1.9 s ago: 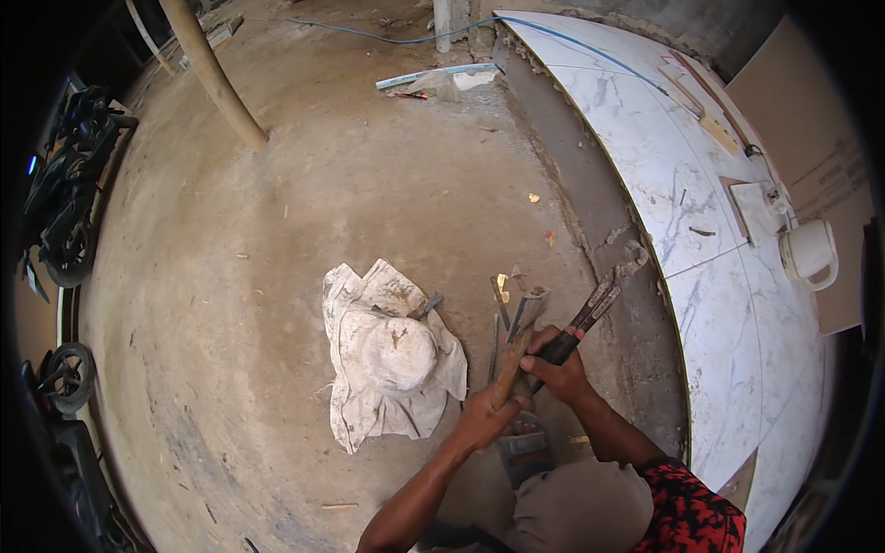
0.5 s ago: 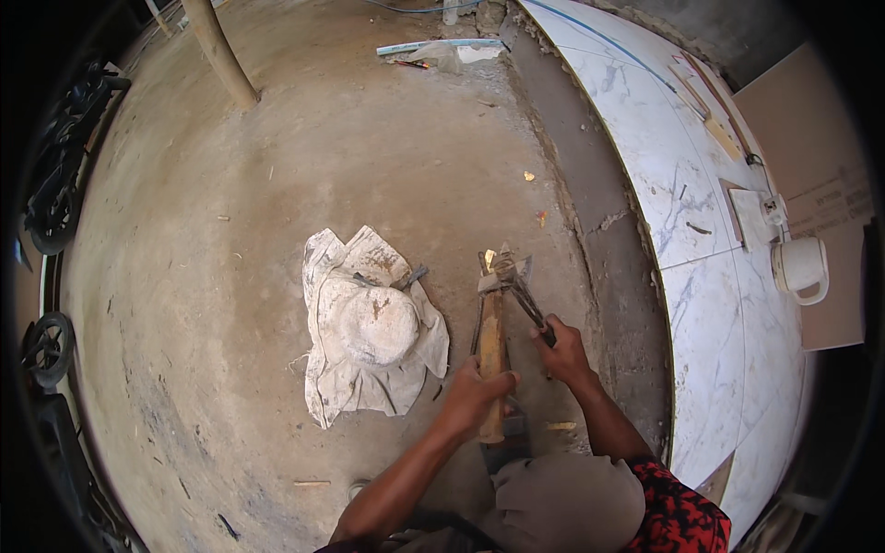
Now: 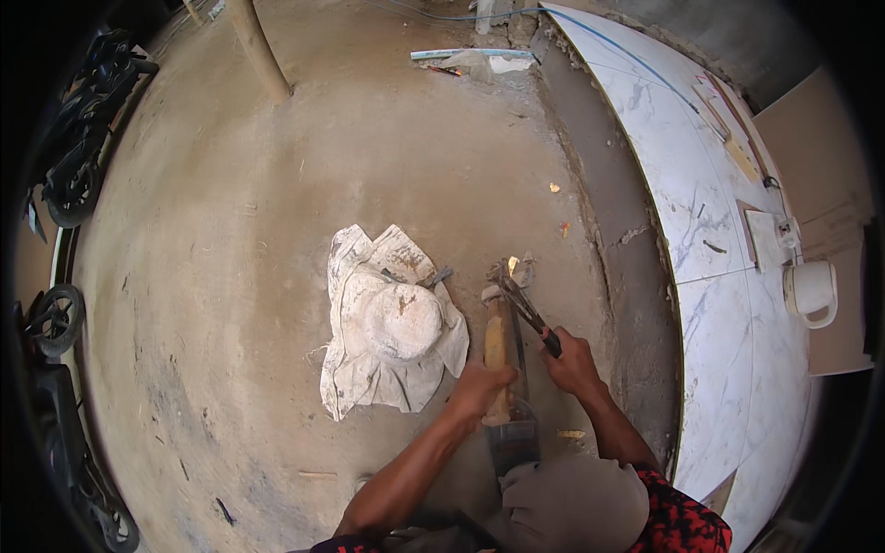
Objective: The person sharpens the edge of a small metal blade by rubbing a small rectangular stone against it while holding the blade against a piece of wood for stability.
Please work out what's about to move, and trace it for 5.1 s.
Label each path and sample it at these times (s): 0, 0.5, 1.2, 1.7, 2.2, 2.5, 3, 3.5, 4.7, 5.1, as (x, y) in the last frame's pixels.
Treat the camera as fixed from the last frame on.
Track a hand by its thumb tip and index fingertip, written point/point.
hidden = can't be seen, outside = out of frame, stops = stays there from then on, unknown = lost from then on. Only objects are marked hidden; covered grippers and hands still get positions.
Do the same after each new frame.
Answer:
wooden tool handle: (496, 357) (494, 347) (491, 330) (486, 321) (510, 331) (497, 320) (514, 322) (502, 333) (487, 327) (489, 333)
grey metal hammer head: (503, 288) (506, 278) (496, 257) (501, 256) (532, 262) (512, 266) (533, 266) (523, 275) (499, 266) (499, 271)
black-handled pincers: (527, 308) (533, 367) (542, 300) (505, 416) (544, 299) (541, 394) (551, 291) (528, 299) (561, 319) (544, 306)
left hand: (520, 361)/(513, 357) (513, 365)/(508, 362) (511, 368)/(492, 342) (493, 367)/(477, 324) (498, 369)/(489, 330) (488, 372)/(480, 331) (497, 373)/(493, 329) (489, 377)/(485, 338) (494, 339)/(500, 343) (499, 340)/(505, 344)
right hand: (547, 342)/(553, 340) (538, 337)/(542, 332) (542, 335)/(549, 329) (530, 349)/(534, 331) (570, 330)/(573, 326) (548, 339)/(557, 335) (563, 330)/(566, 326) (548, 333)/(552, 325) (533, 343)/(537, 334) (536, 340)/(539, 331)

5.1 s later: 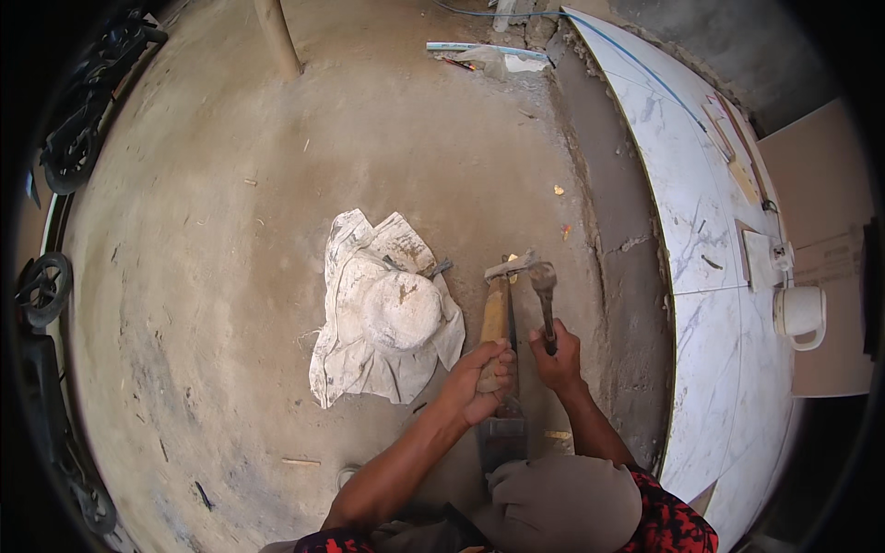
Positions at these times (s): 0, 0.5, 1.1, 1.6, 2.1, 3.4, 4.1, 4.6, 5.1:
wooden tool handle: (494, 328) (513, 320) (492, 315) (497, 321) (504, 317) (492, 324) (508, 321) (506, 320) (500, 319)
grey metal hammer head: (509, 267) (538, 251) (516, 244) (519, 257) (535, 246) (516, 267) (535, 270) (526, 275) (536, 257)
black-handled pincers: (546, 306) (548, 291) (567, 350) (529, 279) (541, 293) (562, 329) (534, 352) (603, 274) (543, 311)
left hand: (503, 335)/(509, 340) (511, 336)/(515, 339) (498, 347)/(505, 347) (504, 338)/(508, 340) (502, 362)/(490, 328) (477, 373)/(477, 333) (485, 376)/(489, 336) (485, 369)/(489, 328) (498, 341)/(511, 339)
right hand: (536, 338)/(539, 331) (545, 320)/(551, 319) (541, 321)/(548, 320) (545, 312)/(551, 311) (554, 325)/(560, 315) (564, 335)/(568, 333) (550, 347)/(555, 339) (584, 306)/(587, 317) (540, 342)/(548, 341)

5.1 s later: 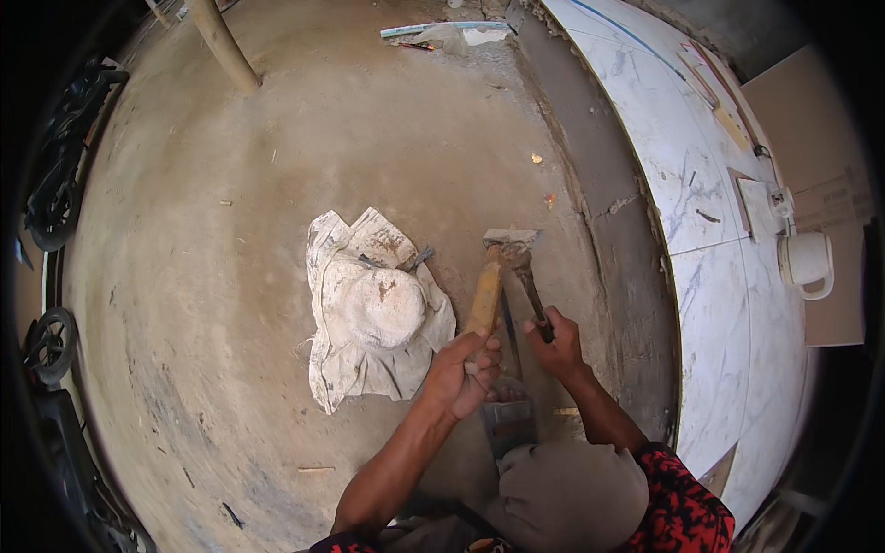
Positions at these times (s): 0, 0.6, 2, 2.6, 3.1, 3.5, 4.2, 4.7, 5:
wooden tool handle: (483, 307) (499, 306) (462, 300) (465, 307) (491, 310) (499, 307) (484, 298) (497, 301) (504, 261)
grey metal hammer head: (512, 236) (522, 242) (460, 230) (486, 240) (510, 243) (515, 247) (519, 228) stops
black-handled pincers: (531, 290) (532, 267) (503, 265) (547, 239) (534, 314) (541, 270) (523, 328) (546, 248) (554, 261)
left hand: (483, 330)/(497, 325) (482, 329)/(506, 326) (477, 342)/(484, 333) (462, 368)/(448, 326) (478, 364)/(472, 322) (480, 368)/(475, 323) (468, 336)/(483, 337) (463, 341)/(481, 350) (464, 341)/(493, 320)
right hand: (531, 323)/(541, 321) (544, 307)/(547, 299) (531, 294)/(539, 288) (559, 287)/(563, 282) (551, 303)/(556, 300) (552, 309)/(558, 309) (531, 324)/(543, 320) (540, 291)/(546, 284) (551, 302)/(559, 298)

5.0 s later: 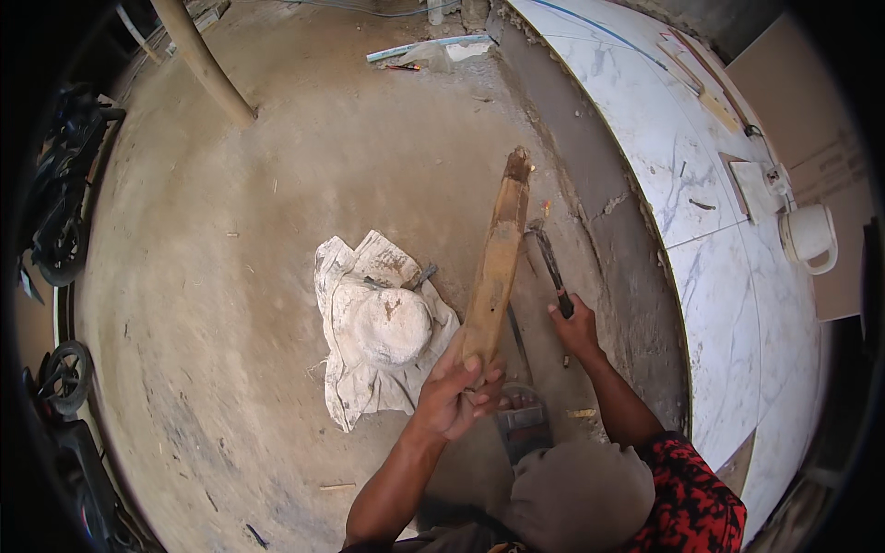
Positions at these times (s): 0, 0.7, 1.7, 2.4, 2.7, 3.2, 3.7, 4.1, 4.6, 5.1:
wooden tool handle: (495, 274) (500, 336) (404, 364) (377, 330) (378, 327) (369, 334) (370, 335) (369, 341) (368, 330) (374, 341)
black-handled pincers: (552, 267) (564, 302) stops
thin hacksaw blade: (516, 328) (516, 328) (516, 328) (516, 328) (500, 292) (494, 273) (449, 252) (441, 256) (461, 253) (456, 252)
left hand: (463, 353)/(491, 331) (488, 370)/(501, 362) (403, 387)/(387, 349) (384, 348)/(364, 318) (393, 341)/(372, 312) (412, 324)/(394, 296) (411, 317)/(390, 298) (413, 318)/(394, 292) (403, 297)/(394, 288) (417, 312)/(406, 295)
right hand: (553, 308)/(560, 303) (501, 315)/(488, 299) (462, 363)/(448, 331) (532, 331)/(533, 319) (519, 340)/(521, 324) (517, 331)/(518, 317) (482, 324)/(473, 303) (466, 324)/(457, 306) (469, 320)/(461, 301) (462, 321)/(448, 307)

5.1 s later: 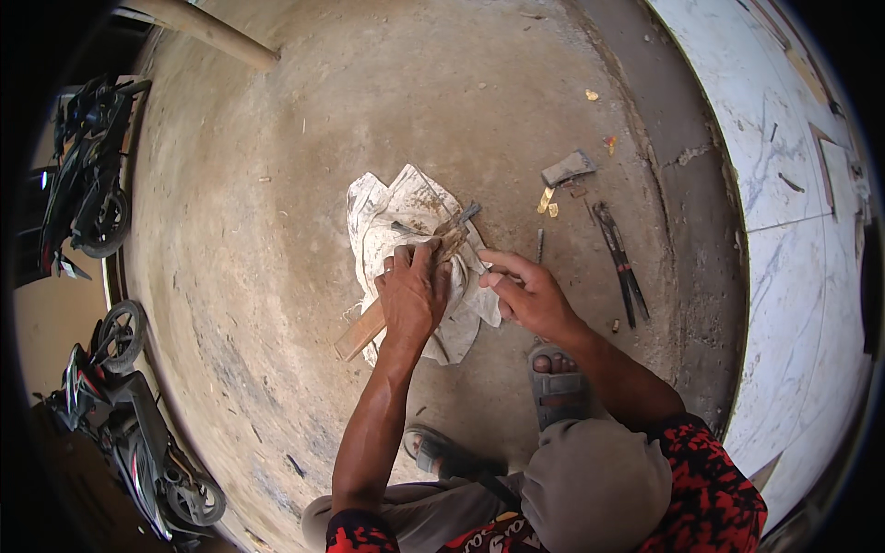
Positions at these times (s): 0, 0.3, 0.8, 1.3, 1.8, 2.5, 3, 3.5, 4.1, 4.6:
thin hacksaw blade: (458, 229) (435, 218) (419, 195) (412, 183) (419, 195) (429, 188) (414, 203) (412, 201) stops
left hand: (447, 264)/(436, 244) (448, 254)/(436, 242) (449, 250)/(438, 250) (449, 251)/(440, 251) (444, 248)/(435, 253) (427, 246)/(428, 239) (441, 242)/(434, 246) (443, 248)/(435, 252) (441, 247)/(433, 251) (437, 241)/(429, 244)
right hand: (494, 280)/(482, 260) (487, 281)/(481, 265) (485, 282)/(477, 265) (474, 264)/(465, 255) (478, 272)/(468, 265) (491, 263)/(478, 249) (487, 275)/(474, 256) (482, 277)/(467, 254) (474, 270)/(460, 248) (472, 278)/(459, 255)

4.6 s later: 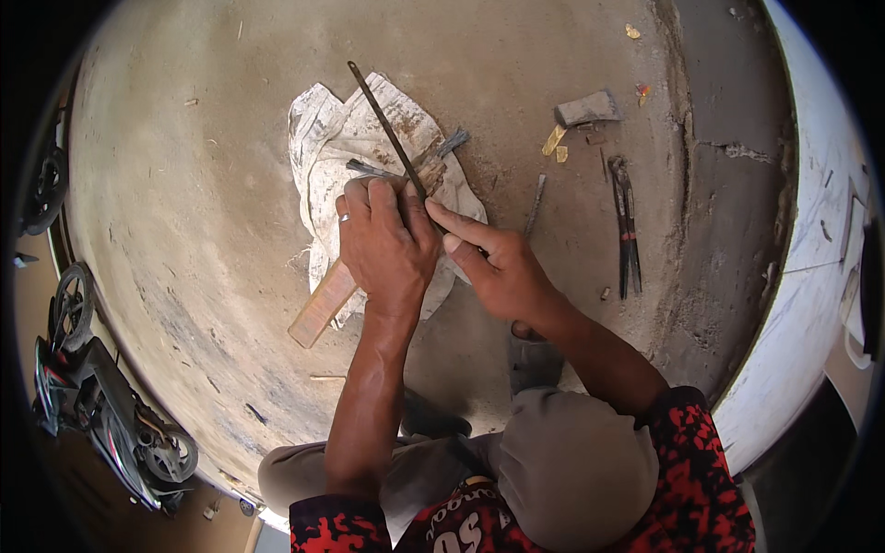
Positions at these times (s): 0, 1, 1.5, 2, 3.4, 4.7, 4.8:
wooden tool handle: (357, 260) (359, 258) (349, 259) (349, 254) (342, 256) stops
thin hacksaw blade: (390, 134) (391, 151) (376, 132) (368, 124) (367, 137) (418, 175) (397, 140)
left hand: (413, 189)/(402, 193) (412, 188)/(402, 192) (403, 177)/(389, 183) (408, 177)/(394, 182) (365, 184)/(371, 179) (417, 185)/(402, 189) (417, 186)/(401, 189)
right hand: (460, 247)/(442, 211) (451, 226)/(433, 194) (451, 233)/(432, 197) (453, 223)/(434, 187) (443, 219)/(433, 201) (439, 220)/(434, 212) (435, 210)/(430, 201)

